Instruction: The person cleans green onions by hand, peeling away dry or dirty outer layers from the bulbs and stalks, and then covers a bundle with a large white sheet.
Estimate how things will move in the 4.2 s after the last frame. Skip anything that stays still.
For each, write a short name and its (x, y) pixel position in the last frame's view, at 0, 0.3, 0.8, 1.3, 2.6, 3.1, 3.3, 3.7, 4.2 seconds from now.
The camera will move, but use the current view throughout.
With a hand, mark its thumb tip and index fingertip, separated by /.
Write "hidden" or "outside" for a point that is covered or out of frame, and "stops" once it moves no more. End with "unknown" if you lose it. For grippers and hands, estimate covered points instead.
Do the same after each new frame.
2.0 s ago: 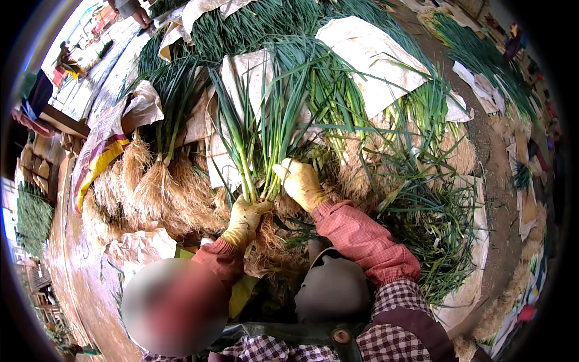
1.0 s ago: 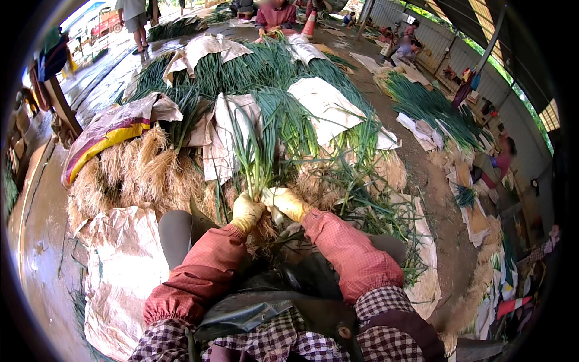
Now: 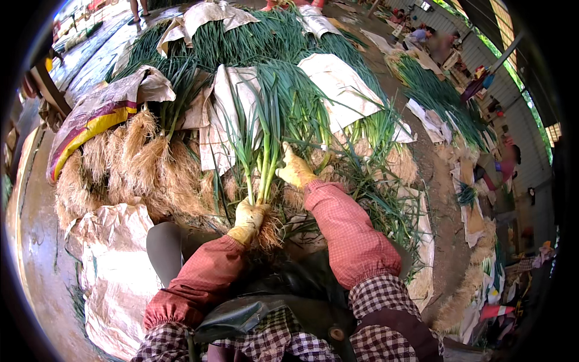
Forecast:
bunch of green onions: (262, 158) (247, 159) (269, 158) (264, 162) (258, 162) (245, 163) (255, 168) (264, 165) (266, 163)
left hand: (268, 204)/(263, 199) (252, 202)/(247, 197) (279, 215)/(279, 213) (283, 216)/(280, 214) (265, 197)/(269, 203) (265, 204)/(267, 203) (276, 215)/(276, 212) (278, 219)/(282, 212) (276, 219)/(277, 215)
right hand: (282, 168)/(288, 145) (311, 217)/(309, 215) (286, 188)/(282, 189) (309, 165)/(319, 149) (289, 224)/(292, 226) (288, 183)/(285, 186) (281, 182)/(283, 187) (325, 152)/(321, 155) (283, 173)/(285, 174)

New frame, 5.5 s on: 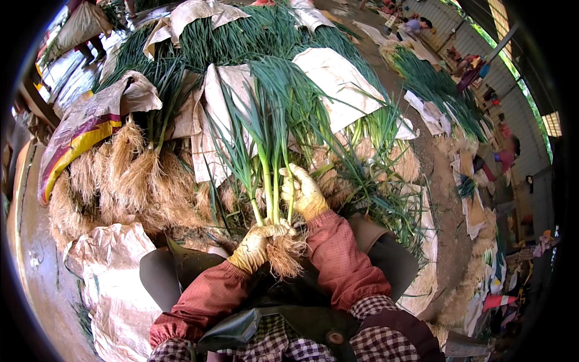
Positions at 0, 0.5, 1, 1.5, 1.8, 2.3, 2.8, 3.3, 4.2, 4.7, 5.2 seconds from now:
bunch of green onions: (267, 167) (276, 172) (271, 166) (262, 169) (258, 171) (260, 165) (236, 160) (239, 166) (253, 174) (255, 176) (259, 176)
small clump of green onions: hidden hidden hidden hidden (312, 131) (306, 130) (286, 148) (282, 144) hidden hidden hidden
left hand: (281, 229)/(285, 224) (286, 236)/(291, 231) (279, 223)/(282, 219) (280, 229)/(278, 229) (275, 227)/(273, 223) (275, 219)/(276, 221) (266, 216)/(264, 208) (265, 217)/(267, 217) (272, 223)/(274, 220) (275, 226)/(276, 223) (272, 225)/(277, 225)
right hand: (293, 167)/(283, 171) (302, 166)/(287, 172) (290, 221)/(284, 219) (270, 204)/(267, 205) (278, 185)/(268, 194) (315, 168)/(321, 155) (291, 244)/(290, 240) (282, 176)/(296, 177) (278, 193)/(277, 195) (267, 195)/(267, 199) (286, 228)/(280, 234)

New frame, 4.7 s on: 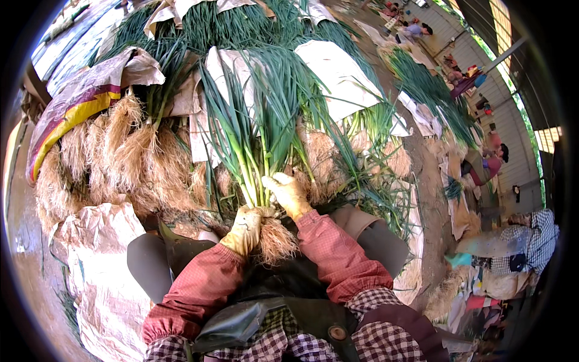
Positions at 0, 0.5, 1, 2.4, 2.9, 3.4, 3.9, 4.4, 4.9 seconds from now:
bunch of green onions: (253, 158) (259, 157) (252, 152) (268, 156) (266, 155) (266, 167) (239, 168) (234, 157) (244, 165)
left hand: (271, 210)/(272, 207) (268, 209)/(273, 209) (261, 203)/(263, 207) (272, 212)/(273, 215) (267, 207)/(273, 212) (265, 236)/(272, 236) (253, 214)/(254, 214) (252, 217)/(250, 218) (258, 214)/(256, 213)
right hand: (264, 179)/(263, 183) (285, 210)/(279, 217) (265, 152)/(268, 155) (282, 163)/(280, 167) (268, 183)/(272, 187) (286, 170)/(276, 166) (263, 193)/(263, 197) (248, 180)/(249, 186) (280, 164)/(273, 170)

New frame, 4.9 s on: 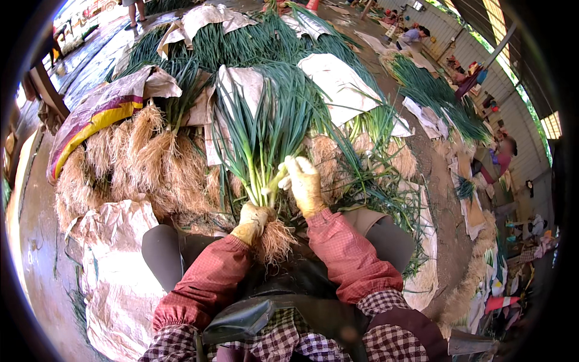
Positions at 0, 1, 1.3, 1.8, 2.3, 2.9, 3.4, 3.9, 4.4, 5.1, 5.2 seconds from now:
bunch of green onions: (259, 163) (266, 165) (267, 165) (262, 160) (273, 165) (267, 159) (262, 161) (259, 166) (261, 163) (252, 159) (253, 161)
left hand: (273, 210)/(270, 210) (282, 208)/(283, 207) (282, 209)/(280, 198) (277, 200)/(280, 199) (292, 207)/(291, 212) (283, 206)/(285, 205) (281, 205)/(279, 200) (278, 205)/(277, 203) (283, 203)/(281, 201) (281, 204)/(279, 205) (281, 204)/(280, 206)
right hand: (290, 160)/(284, 165) (275, 227)/(275, 230) (290, 185)/(287, 185) (286, 188)/(285, 191) (294, 196)/(288, 198) (298, 156)/(298, 157) (295, 173)/(287, 175) (284, 195)/(276, 194) (290, 187)/(280, 189) (271, 181)/(273, 184) (274, 184)/(272, 189)

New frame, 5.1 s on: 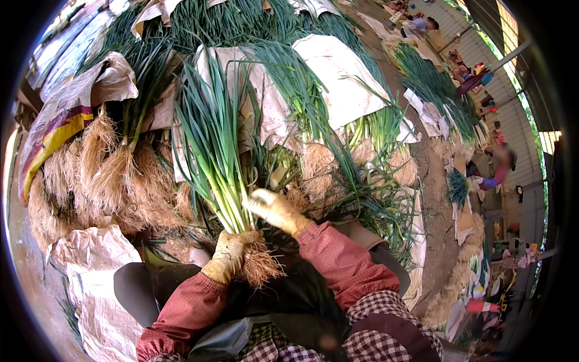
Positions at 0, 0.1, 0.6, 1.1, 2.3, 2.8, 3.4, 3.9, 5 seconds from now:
bunch of green onions: (222, 176) (224, 178) (230, 177) (216, 177) (238, 181) (228, 183) (234, 180) (224, 182) (246, 193)
small clump of green onions: (305, 118) (305, 118) (310, 120) (287, 155) hidden hidden hidden hidden hidden
left hand: (258, 234)/(256, 233) (258, 233)/(256, 234) (263, 242)/(263, 232) (249, 232)/(250, 228) (258, 233)/(262, 229) (255, 233)/(256, 226) (255, 226)/(260, 220) (256, 238)/(258, 232) (266, 266)/(279, 257)
right hand: (246, 204)/(248, 202) (249, 206)/(247, 210) (313, 156)/(328, 148) (277, 209)/(286, 202) (267, 219)/(260, 219) (269, 199)/(271, 201) (357, 183)/(348, 184) (256, 201)/(263, 205) (263, 250)/(266, 247)

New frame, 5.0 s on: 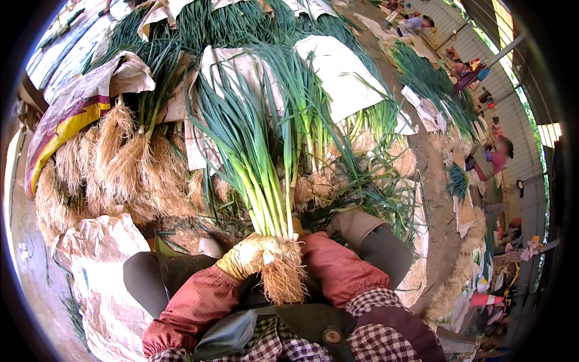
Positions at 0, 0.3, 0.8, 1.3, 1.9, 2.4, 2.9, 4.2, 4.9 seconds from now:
bunch of green onions: (258, 176) (237, 171) (249, 171) (252, 176) (250, 176) (253, 171) (257, 171) (239, 168) (244, 174)
left hand: (278, 245)/(289, 238) (267, 230)/(272, 223) (270, 223)/(277, 219) (268, 234)/(278, 225) (270, 227)/(273, 226) (271, 221)/(278, 216) (271, 223)/(278, 216) (266, 221)/(271, 212) (263, 226)/(271, 217)
right hand: (271, 239)/(273, 237) (289, 178)/(300, 184) (293, 189)/(278, 197) (285, 183)/(274, 191) (282, 171)/(284, 177) (332, 182)/(327, 182) (282, 205)/(277, 209) (295, 172)/(297, 173) (308, 161)/(318, 163)

